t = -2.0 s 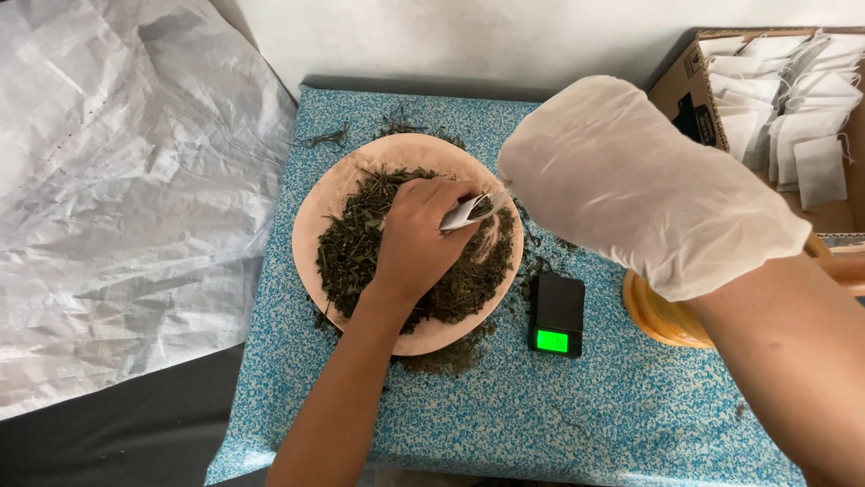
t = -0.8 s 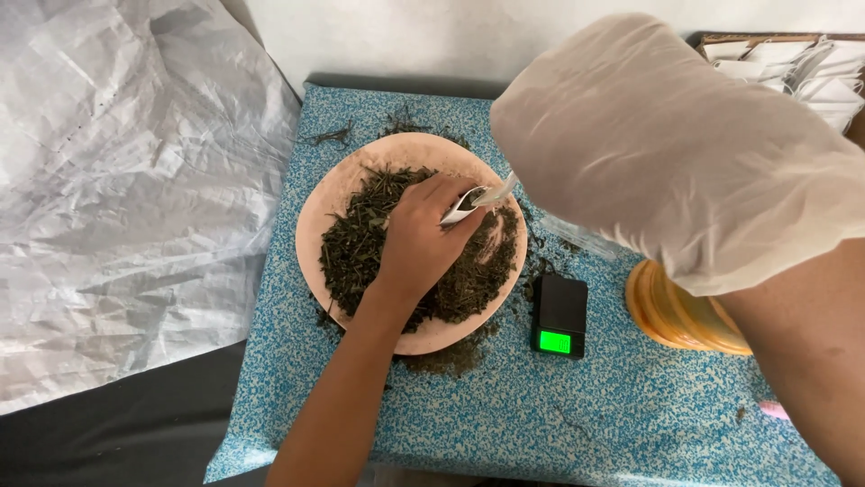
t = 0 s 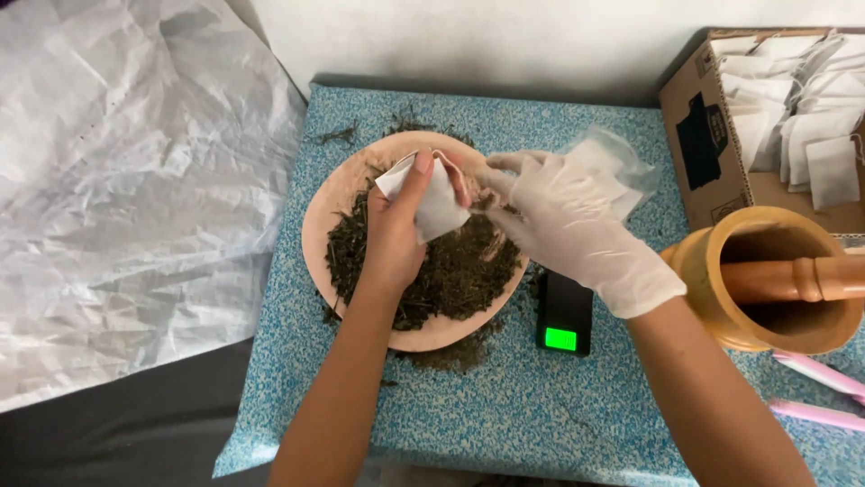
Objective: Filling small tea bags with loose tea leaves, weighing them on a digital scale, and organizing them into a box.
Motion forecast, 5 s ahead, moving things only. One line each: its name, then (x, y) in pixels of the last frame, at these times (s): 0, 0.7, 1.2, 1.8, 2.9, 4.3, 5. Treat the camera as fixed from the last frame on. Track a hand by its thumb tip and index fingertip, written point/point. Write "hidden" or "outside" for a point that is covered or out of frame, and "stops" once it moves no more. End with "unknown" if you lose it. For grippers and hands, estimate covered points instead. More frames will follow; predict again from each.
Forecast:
white tea bag: (427, 198) (515, 201) (535, 205) (553, 232) outside (780, 137) (777, 139)
left hand: (427, 160)/(460, 163) (490, 196)/(494, 179) (506, 203)/(504, 195) (532, 233)/(533, 223) outside (698, 143)/(734, 119) (690, 148)/(692, 117)
right hand: (486, 216)/(476, 182) (526, 211)/(533, 206) (546, 206)/(557, 202) (548, 226)/(562, 191) outside (798, 120)/(803, 74) (788, 423)/(739, 403)

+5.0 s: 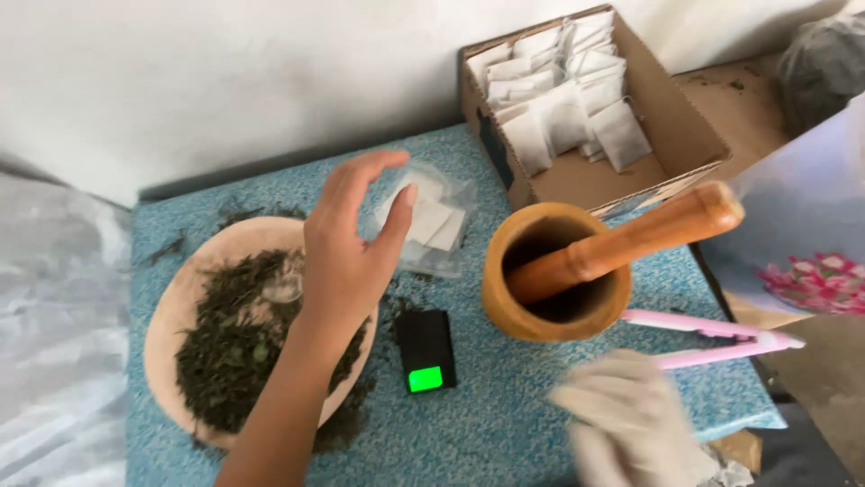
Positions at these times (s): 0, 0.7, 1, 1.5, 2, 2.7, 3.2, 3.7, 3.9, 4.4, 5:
clear plastic spoon: (284, 288) (289, 288) (294, 299) (314, 358) (316, 334) (303, 318) (284, 294) stops
white tea bag: hidden (398, 210) (398, 210) (398, 210) (398, 210) (398, 210) (398, 210) (407, 193) (389, 182) (350, 179) (345, 192)
white tea bag: hidden (429, 233) (429, 233) (429, 233) (429, 233) (429, 233) hidden hidden hidden (344, 232) hidden
left hand: (407, 191)/(405, 159) (182, 275)/(159, 251) (141, 290)/(130, 268) (143, 288)/(128, 269) (153, 284)/(133, 268) (176, 280)/(165, 263) (178, 279)/(169, 263) (183, 282)/(173, 265) (190, 281)/(180, 260) (311, 287)/(307, 254) (424, 221)/(423, 193)
right hand: (590, 408)/(550, 401) (329, 272)/(327, 276) (329, 298)/(326, 298) (354, 353)/(351, 336) (366, 328)/(360, 312) (361, 306)/(336, 296) (421, 174)/(419, 144) (431, 188)/(445, 189) (406, 160)/(416, 166) (381, 163)/(386, 151) (372, 165)/(380, 132)

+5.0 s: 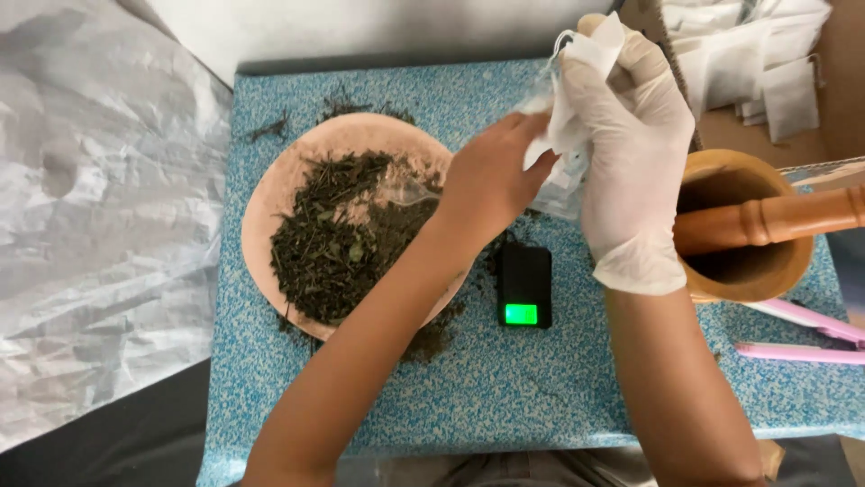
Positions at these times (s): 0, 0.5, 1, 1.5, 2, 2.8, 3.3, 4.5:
white tea bag: (584, 74) (592, 61) (418, 159) (417, 170) (419, 219) (440, 235) (440, 240) (254, 205)
left hand: (554, 153)/(556, 122) (520, 93)/(540, 81) (429, 169)/(410, 188) (433, 189)/(425, 189) (437, 226)/(475, 186) (455, 249)/(472, 219) (462, 232)/(463, 224) (346, 156)/(316, 159)
right hand: (568, 62)/(585, 24) (545, 78)/(596, 3) (455, 162)/(466, 92) (429, 186)/(441, 183) (430, 211)/(420, 199) (446, 236)/(411, 167) (465, 206)/(434, 198) (481, 183)/(462, 172)

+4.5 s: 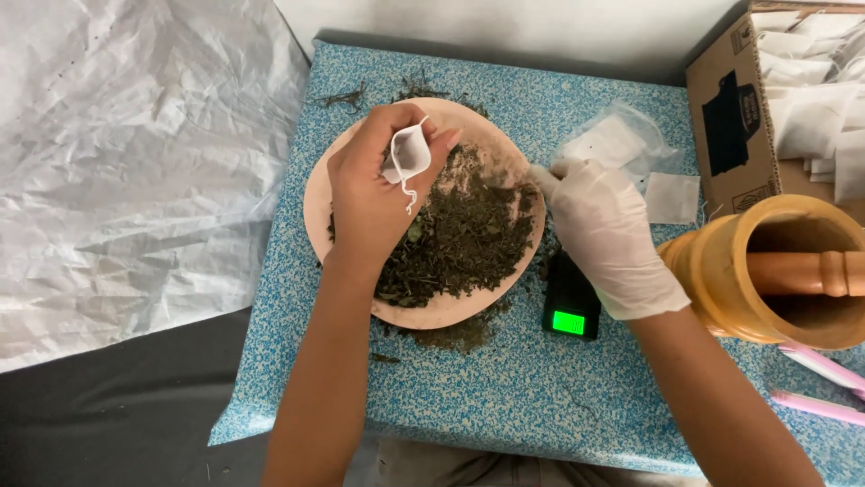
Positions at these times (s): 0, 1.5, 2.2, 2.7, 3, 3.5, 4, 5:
clear plastic spoon: hidden (516, 185) (515, 184) (515, 171) (511, 172) (534, 148) (535, 179) hidden
white tea bag: (407, 154) (463, 181) (484, 192) (475, 188) (473, 188) (471, 185) (451, 183) (467, 202)
left hand: (455, 131)/(430, 127) (468, 173)/(471, 167) (486, 207)/(493, 177) (499, 201)/(486, 182) (499, 193)/(489, 181) (503, 184)/(501, 172) (497, 165)/(451, 158) (438, 184)/(449, 69)
right hand: (550, 186)/(532, 172) (570, 195)/(553, 178) (547, 163)/(527, 183) (636, 140)/(636, 141) (675, 101)/(672, 154) (662, 125)/(666, 176) (598, 184)/(592, 171) (484, 180)/(474, 189)

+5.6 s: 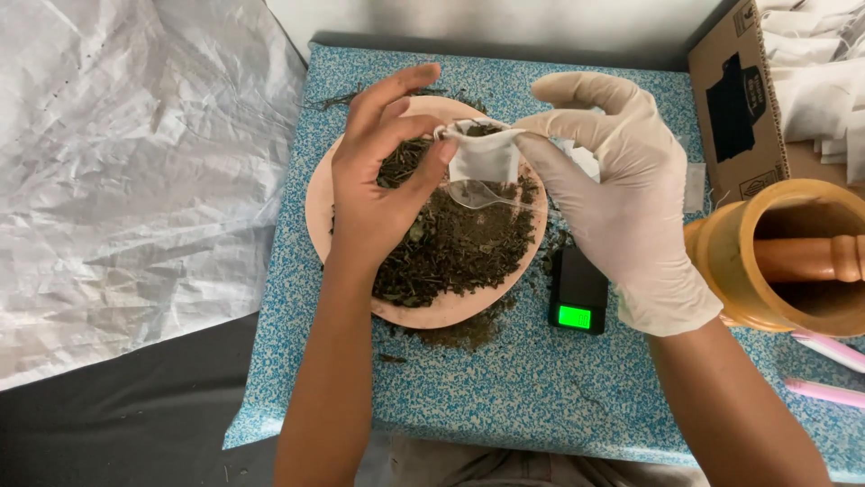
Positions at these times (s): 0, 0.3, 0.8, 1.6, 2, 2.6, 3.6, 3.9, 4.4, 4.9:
white tea bag: (482, 154) (476, 157) (503, 189) (603, 263) (594, 267) (594, 267) outside hidden outside (816, 116)
left hand: (450, 144)/(450, 128) (455, 145)/(443, 129) (512, 178)/(514, 163) (578, 238)/(576, 237) (536, 217)/(568, 205) (559, 222)/(587, 203) outside unknown
right hand: (523, 136)/(513, 124) (507, 147)/(505, 130) (525, 173)/(520, 160) (600, 266)/(609, 260) (675, 314)/(664, 302) (666, 341)/(724, 321) outside outside outside outside

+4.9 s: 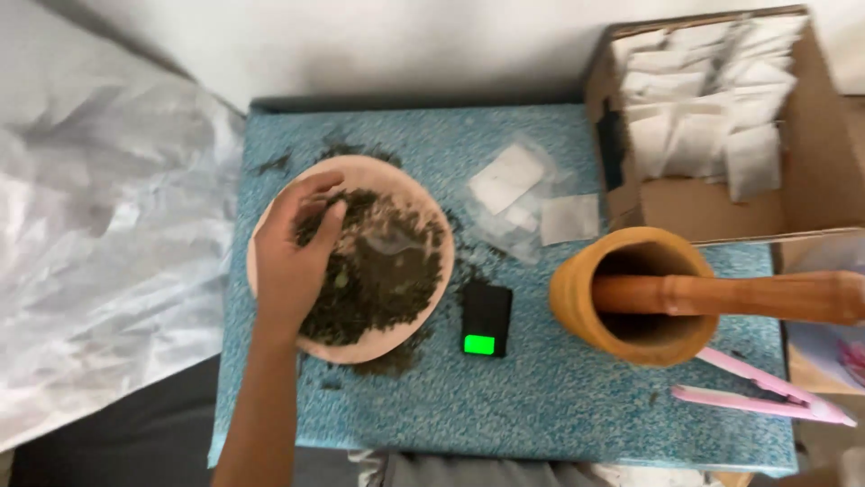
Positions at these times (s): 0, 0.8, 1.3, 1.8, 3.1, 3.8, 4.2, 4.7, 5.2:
pink plate of tea leaves: (350, 258) (350, 258) (350, 258) (350, 258) (355, 261) (360, 265) (381, 258) (392, 269) (394, 273)
pinch of tea leaves: hidden hidden hidden hidden hidden (396, 273) (416, 253) (638, 291) hidden
left hand: (342, 207)/(339, 177) (420, 234)/(418, 228) (372, 186)/(367, 186) (377, 208)/(368, 205) (247, 301)/(244, 281) (273, 314)/(257, 292) (299, 308)/(280, 283) (320, 328)/(298, 301) (323, 338)/(298, 312)
right hand: (813, 367)/(795, 322) (538, 378)/(529, 363) (408, 256)/(394, 234) (367, 290)/(365, 270) (394, 305)/(372, 273) (393, 274)/(392, 266) (400, 252)/(409, 220) (635, 298)/(627, 254) (640, 298)/(617, 261)

